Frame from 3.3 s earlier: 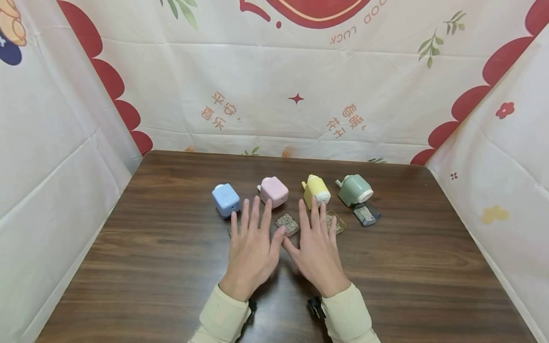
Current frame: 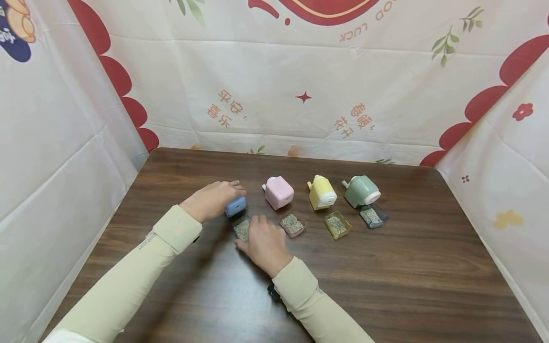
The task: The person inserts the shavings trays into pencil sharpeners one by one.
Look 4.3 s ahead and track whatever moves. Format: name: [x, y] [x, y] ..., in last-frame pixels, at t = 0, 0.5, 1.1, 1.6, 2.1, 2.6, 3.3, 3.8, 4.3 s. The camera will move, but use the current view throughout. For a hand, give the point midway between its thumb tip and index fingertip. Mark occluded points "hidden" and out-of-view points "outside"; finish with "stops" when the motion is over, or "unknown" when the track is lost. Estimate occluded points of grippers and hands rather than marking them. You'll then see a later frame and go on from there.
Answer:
gray translucent shavings tray: [244, 229] [242, 222] [238, 219] [235, 217] [237, 216] [239, 216] [239, 217] [236, 217] [234, 217]
right hand: [254, 235] [252, 227] [248, 218] [246, 211] [250, 209] [261, 225] [248, 231] [246, 229] [244, 224]

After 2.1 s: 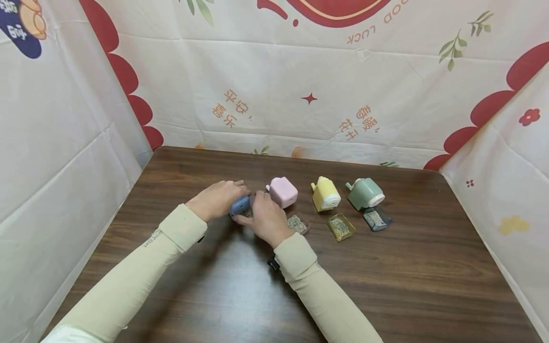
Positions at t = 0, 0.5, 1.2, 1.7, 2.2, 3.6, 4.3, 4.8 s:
right hand: [254, 209] [265, 225] [252, 231] [250, 229] [248, 224] [274, 207] [308, 204] [306, 227]

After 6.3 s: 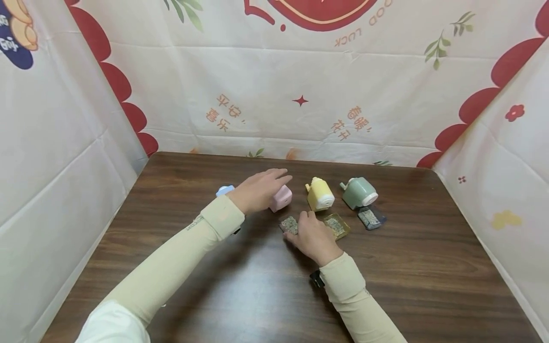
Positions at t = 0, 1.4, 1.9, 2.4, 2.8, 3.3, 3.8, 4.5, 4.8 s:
pink translucent shavings tray: [290, 226] [288, 219] [286, 212] [284, 210] stops
right hand: [303, 229] [301, 223] [296, 214] [291, 210] [289, 207] [289, 203] [301, 222] [292, 224] [290, 222]

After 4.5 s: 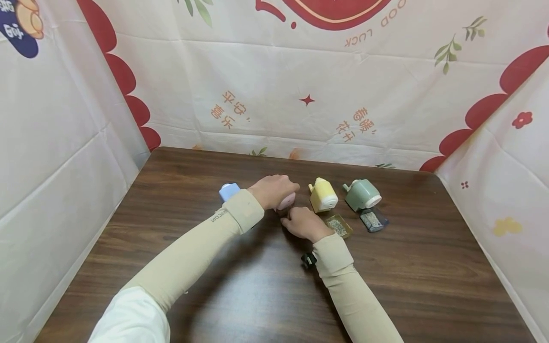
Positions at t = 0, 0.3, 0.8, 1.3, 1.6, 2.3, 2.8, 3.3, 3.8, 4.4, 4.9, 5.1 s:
left hand: [298, 196] [298, 195] [297, 196] [298, 195] [299, 201] [312, 199] [319, 199] [332, 189] [343, 197] [335, 199] stops
right hand: [295, 224] [293, 222] [293, 221] [297, 223] [311, 219] [357, 214] [349, 232] [352, 229] [352, 229] [352, 229] [349, 228] [348, 226]

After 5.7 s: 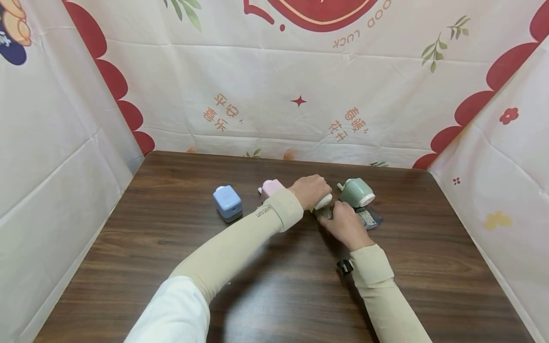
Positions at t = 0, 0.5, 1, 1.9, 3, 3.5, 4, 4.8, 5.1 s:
right hand: [335, 216] [329, 210] [329, 209] [343, 225] [335, 221] [331, 218] [328, 216] [358, 200] [378, 198]

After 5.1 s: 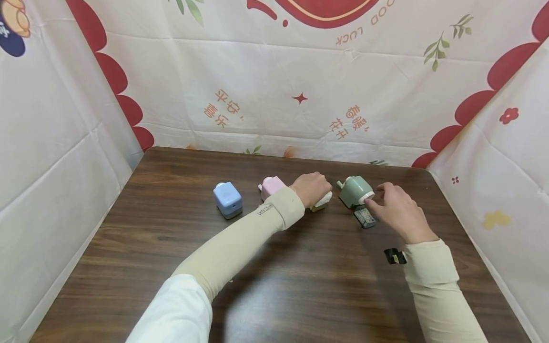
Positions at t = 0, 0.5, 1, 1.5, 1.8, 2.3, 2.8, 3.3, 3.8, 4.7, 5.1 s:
dark blue translucent shavings tray: [365, 217] [364, 216] [364, 216] [363, 215] [363, 216] [363, 215] [364, 216] [363, 216] [362, 212] [360, 208] [363, 207]
left hand: [329, 194] [329, 194] [330, 196] [342, 189] [366, 180] [387, 187] [373, 197] [376, 197] [376, 196] [377, 197] [381, 195]
right hand: [379, 196] [376, 219] [374, 220] [375, 221] [375, 220] [375, 221] [376, 222] [375, 222] [371, 213] [367, 203] [373, 202]

